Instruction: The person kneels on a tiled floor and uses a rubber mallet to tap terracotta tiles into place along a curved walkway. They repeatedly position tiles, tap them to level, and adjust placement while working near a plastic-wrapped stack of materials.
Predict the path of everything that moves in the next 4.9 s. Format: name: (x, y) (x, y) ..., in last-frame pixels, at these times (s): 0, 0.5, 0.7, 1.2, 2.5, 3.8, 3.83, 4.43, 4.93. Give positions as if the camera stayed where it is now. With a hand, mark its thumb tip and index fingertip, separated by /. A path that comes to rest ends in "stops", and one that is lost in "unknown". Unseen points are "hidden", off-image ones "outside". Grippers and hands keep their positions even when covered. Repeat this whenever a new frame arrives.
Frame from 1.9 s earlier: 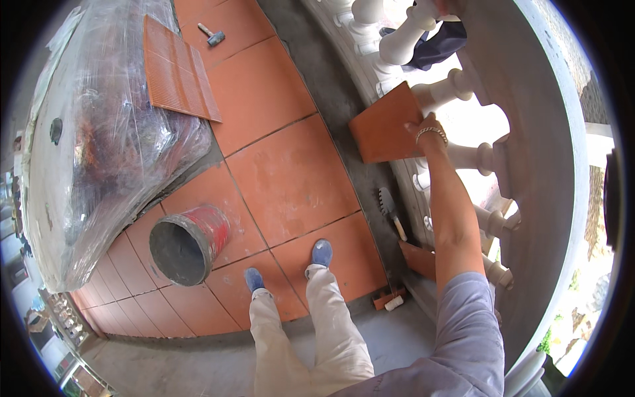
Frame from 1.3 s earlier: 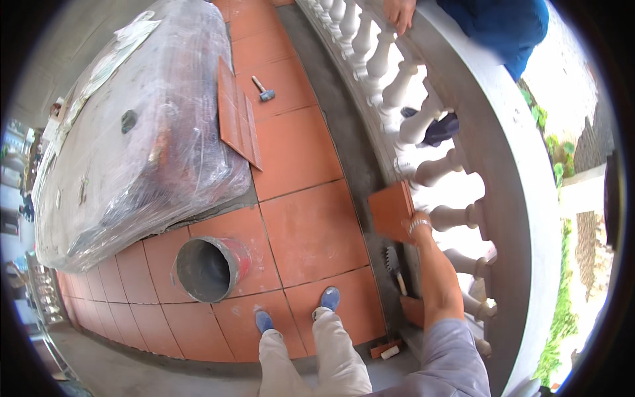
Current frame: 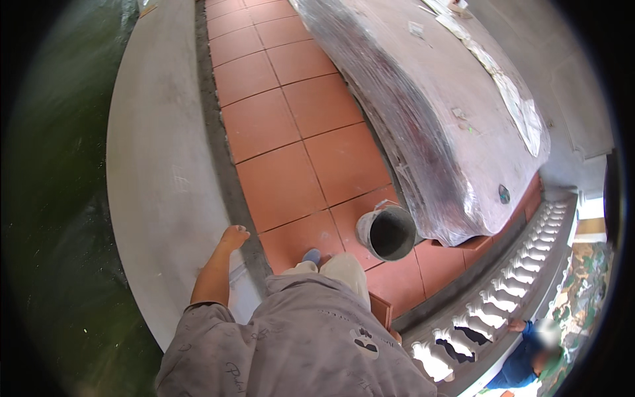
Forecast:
rectangular terracotta tile: (381, 311) (361, 246) (347, 217) (313, 126) outside outside outside outside outside
left hand: (247, 235)/(244, 231) (205, 159)/(204, 162) (181, 149)/(174, 154) (168, 155)/(157, 168) outside outside outside outside outside/(171, 3)
right hand: (375, 336)/(387, 329) (362, 274)/(375, 267) (349, 234)/(363, 229) (330, 150)/(343, 148) outside outside outside outside outside

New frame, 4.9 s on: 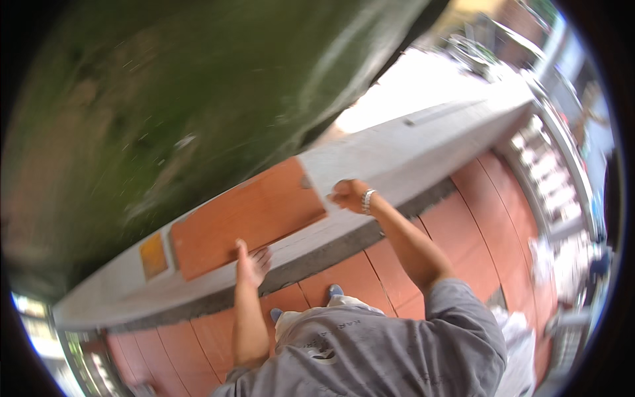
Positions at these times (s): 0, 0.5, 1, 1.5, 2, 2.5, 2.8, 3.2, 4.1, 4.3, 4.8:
rectangular terracotta tile: (246, 218) (266, 187) stops
left hand: (238, 242)/(260, 246) (256, 317)/(255, 325) (258, 345)/(259, 350) (247, 375)/(251, 378) (249, 391)/(258, 391) outside outside (195, 390)/(207, 392) (227, 350)/(235, 346) (217, 347)/(222, 338) (260, 324)/(263, 314)
right hand: (326, 199)/(336, 199) (374, 295)/(382, 303) (357, 277)/(360, 282) (278, 281)/(281, 283) (217, 308)/(221, 306) (173, 321)/(175, 320) (153, 331)/(155, 330) (153, 314)/(154, 311) (163, 385)/(165, 383) (181, 388)/(181, 386) (229, 391)/(227, 389)

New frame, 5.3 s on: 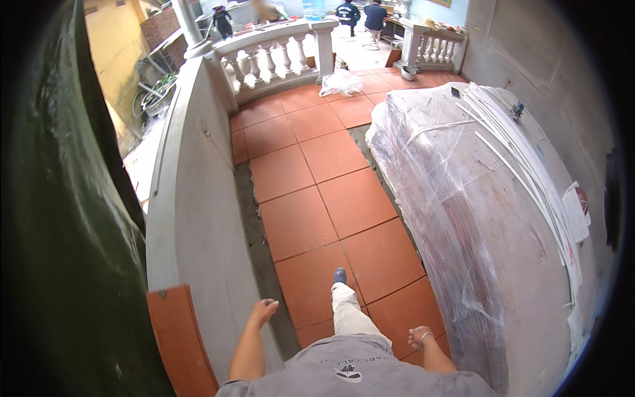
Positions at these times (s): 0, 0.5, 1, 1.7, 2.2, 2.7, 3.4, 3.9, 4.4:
left hand: (277, 304)/(274, 304) (257, 261)/(256, 267) (249, 168)/(247, 174) (291, 92)/(287, 97) (319, 75)/(315, 79) (345, 52)/(342, 55) (352, 55)/(350, 59) (344, 42)/(342, 45) (336, 44)/(335, 47)
right hand: (408, 331)/(408, 334) (364, 199)/(367, 205) (355, 166)/(356, 171) (369, 114)/(369, 118) (385, 98)/(385, 100) (392, 84)/(392, 86) (400, 51)/(401, 53) (397, 50)/(398, 52) (364, 35)/(365, 36)

